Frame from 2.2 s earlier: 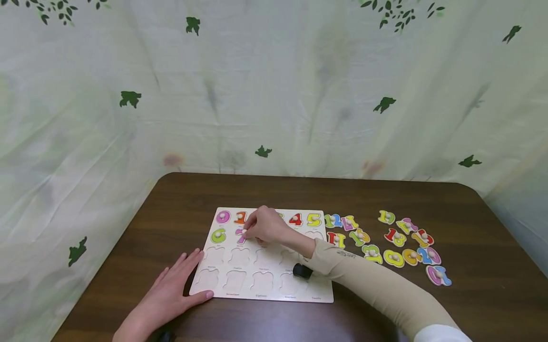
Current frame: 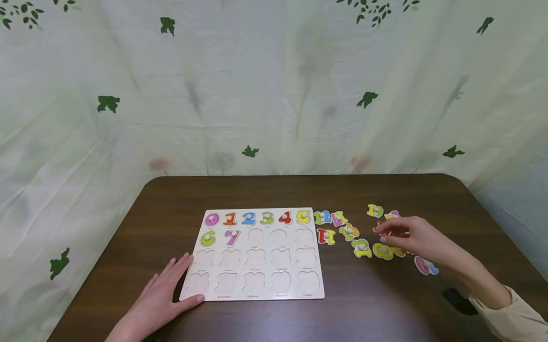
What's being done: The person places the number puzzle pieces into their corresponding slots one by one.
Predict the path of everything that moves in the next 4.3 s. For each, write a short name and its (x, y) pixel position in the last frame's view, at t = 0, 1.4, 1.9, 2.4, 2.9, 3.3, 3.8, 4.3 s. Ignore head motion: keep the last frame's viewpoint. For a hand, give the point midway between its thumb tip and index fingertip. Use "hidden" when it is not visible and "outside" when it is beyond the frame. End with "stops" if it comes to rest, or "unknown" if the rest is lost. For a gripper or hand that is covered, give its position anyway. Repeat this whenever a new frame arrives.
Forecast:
yellow number 8 puzzle piece: (383, 251) (350, 235) (309, 227) (273, 228) (254, 236) stops
right hand: (370, 239) (346, 240) (303, 230) (266, 231) (247, 238) (247, 238) (251, 236) (257, 231)

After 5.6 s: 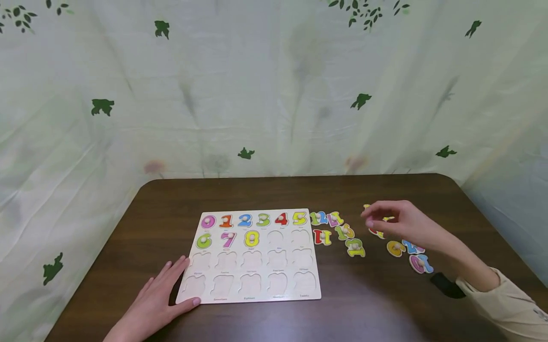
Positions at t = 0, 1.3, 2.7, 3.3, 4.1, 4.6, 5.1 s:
orange number 9 puzzle piece: (396, 248) (387, 253) (327, 227) (282, 233) (275, 237) stops
right hand: (358, 223) (380, 251) (322, 230) (276, 236) (268, 239) (268, 239) (287, 227)

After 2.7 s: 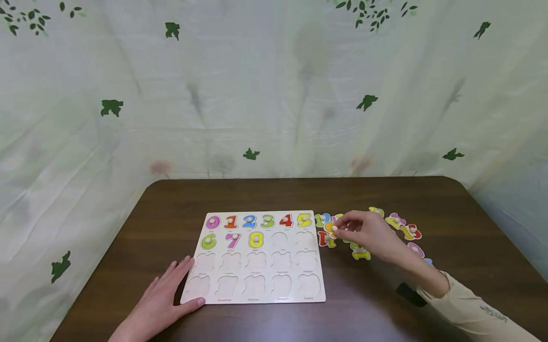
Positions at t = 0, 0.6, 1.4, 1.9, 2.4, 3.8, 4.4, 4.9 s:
orange number 9 puzzle piece: (332, 229) (286, 235) (279, 238) stops
right hand: (326, 232) (280, 237) (272, 240) (272, 241) (291, 228) (395, 234) (420, 267) (420, 268)

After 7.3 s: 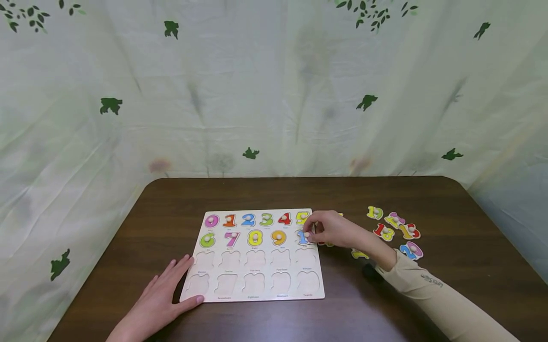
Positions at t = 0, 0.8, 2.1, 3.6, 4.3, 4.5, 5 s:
right hand: (298, 237) (296, 238) (297, 234) (319, 235) (319, 241) (320, 240) (311, 245)

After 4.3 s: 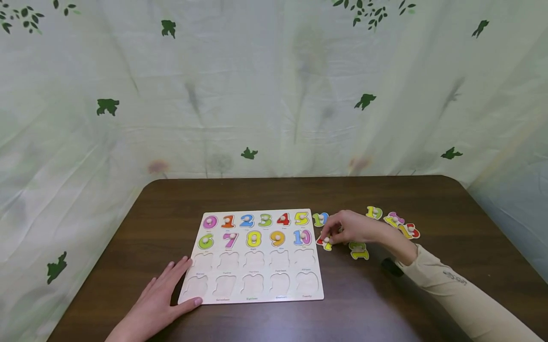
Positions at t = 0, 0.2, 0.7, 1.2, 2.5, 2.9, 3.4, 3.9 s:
yellow and red number 11 puzzle piece: (325, 242) (327, 240) (318, 245) (286, 242) (202, 261) stops
right hand: (318, 241) (319, 241) (310, 246) (279, 246) (195, 261) stops

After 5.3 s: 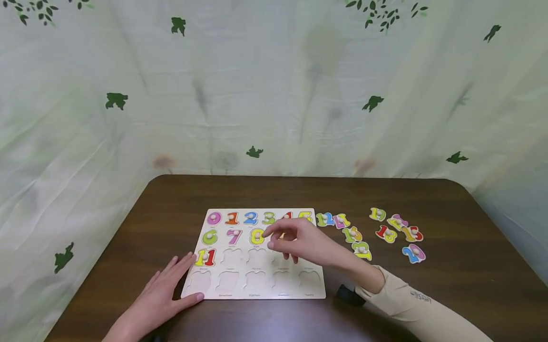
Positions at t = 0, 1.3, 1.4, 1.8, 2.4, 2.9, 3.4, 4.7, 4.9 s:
green and blue number 12 puzzle piece: (325, 219) (325, 219) (325, 219) (325, 220) (329, 215) (317, 219) (288, 229) (229, 255) (229, 256)
right hand: (258, 243) (322, 211) (320, 213) (316, 219) (320, 215) (309, 219) (279, 229) (223, 255) (222, 255)

